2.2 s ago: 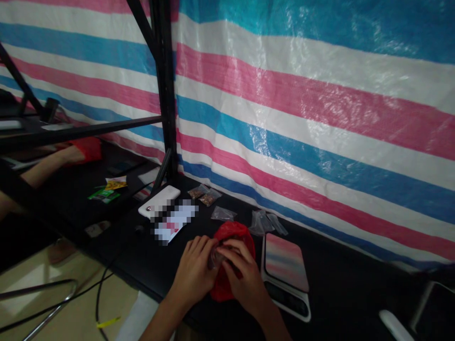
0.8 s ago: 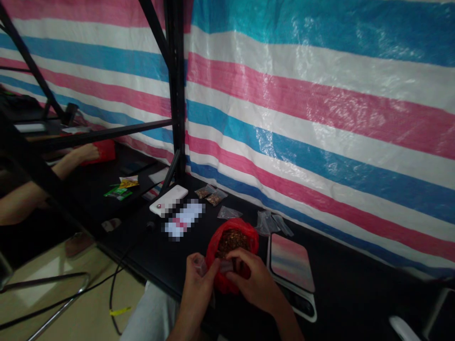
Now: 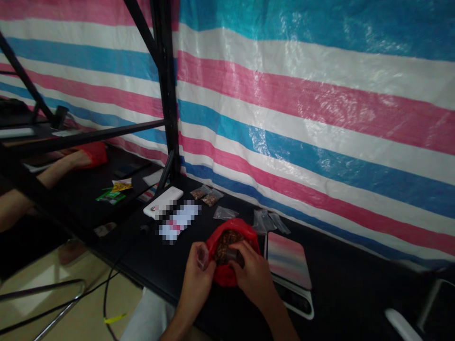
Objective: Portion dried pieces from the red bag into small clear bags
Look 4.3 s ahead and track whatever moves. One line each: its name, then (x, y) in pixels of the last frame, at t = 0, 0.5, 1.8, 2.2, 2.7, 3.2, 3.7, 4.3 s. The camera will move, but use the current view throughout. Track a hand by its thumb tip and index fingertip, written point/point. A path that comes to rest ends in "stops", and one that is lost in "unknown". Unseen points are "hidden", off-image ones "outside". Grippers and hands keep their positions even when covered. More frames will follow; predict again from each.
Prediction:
small clear zip bag: (202, 256) (203, 253) (214, 258) (210, 252) (218, 232) (215, 234) (213, 232) (220, 244)
small clear scoop cup: (232, 255) (235, 253) (220, 253) (240, 242) (240, 249) (234, 248) (233, 246) (233, 242)
left hand: (213, 260)/(209, 253) (218, 251)/(212, 246) (223, 255)/(224, 249) (221, 245)/(217, 245) (228, 235)/(223, 232) (226, 229)/(221, 231) (224, 227)/(220, 230) (228, 245)/(229, 242)
right hand: (236, 260)/(228, 250) (235, 257)/(228, 246) (232, 257)/(219, 251) (244, 246)/(238, 236) (245, 253)/(240, 243) (239, 256)/(232, 240) (232, 252)/(229, 237) (235, 248)/(232, 235)

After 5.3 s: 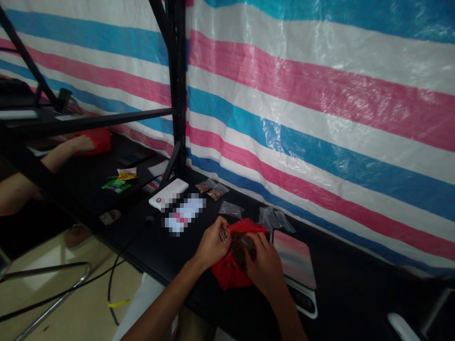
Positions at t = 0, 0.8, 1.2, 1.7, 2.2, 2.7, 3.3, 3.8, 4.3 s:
small clear zip bag: (224, 233) (218, 232) (223, 237) (227, 244) (224, 238) (225, 242) (236, 238) (237, 243) (236, 243)
small clear scoop cup: (246, 243) (235, 250) (239, 244) (233, 244) (245, 237) (239, 255) (243, 265) stops
left hand: (229, 236)/(227, 232) (228, 228)/(222, 229) (231, 235)/(230, 235) (236, 246)/(236, 242) (234, 236)/(231, 234) (229, 240)/(230, 230) (238, 245)/(239, 234) (230, 249)/(239, 235) (231, 246)/(238, 237)
right hand: (248, 248)/(243, 238) (238, 254)/(232, 240) (241, 246)/(240, 233) (242, 248)/(236, 238) (247, 244)/(247, 232) (233, 252)/(231, 243) (249, 243)/(250, 237) (263, 239)/(261, 233) (260, 239)/(255, 237)

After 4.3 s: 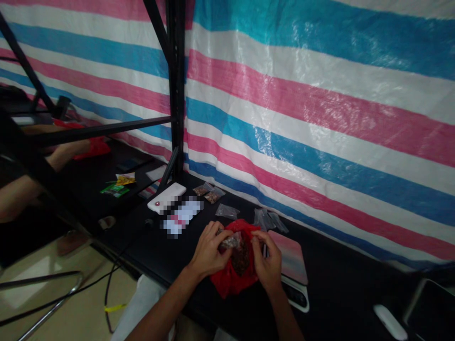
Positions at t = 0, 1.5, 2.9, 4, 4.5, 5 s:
small clear zip bag: (232, 242) (233, 238) (285, 252) (258, 250) (256, 254) (273, 248)
left hand: (228, 245)/(234, 236) (240, 249)/(236, 233) (223, 232)/(226, 225) stops
right hand: (255, 237)/(249, 235) (246, 240)/(245, 242) (294, 237)/(286, 234) (255, 252)/(249, 236) (255, 254)/(247, 233) (270, 249)/(264, 235)

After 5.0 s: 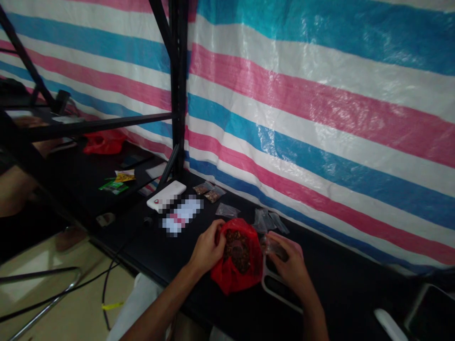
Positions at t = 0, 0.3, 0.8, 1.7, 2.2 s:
small clear zip bag: (274, 249) (287, 251) (289, 255) (288, 251) (266, 251)
right hand: (270, 250)/(265, 235) (289, 257)/(280, 237) (294, 255)/(284, 239) (286, 252)/(282, 236) (261, 252)/(256, 232)

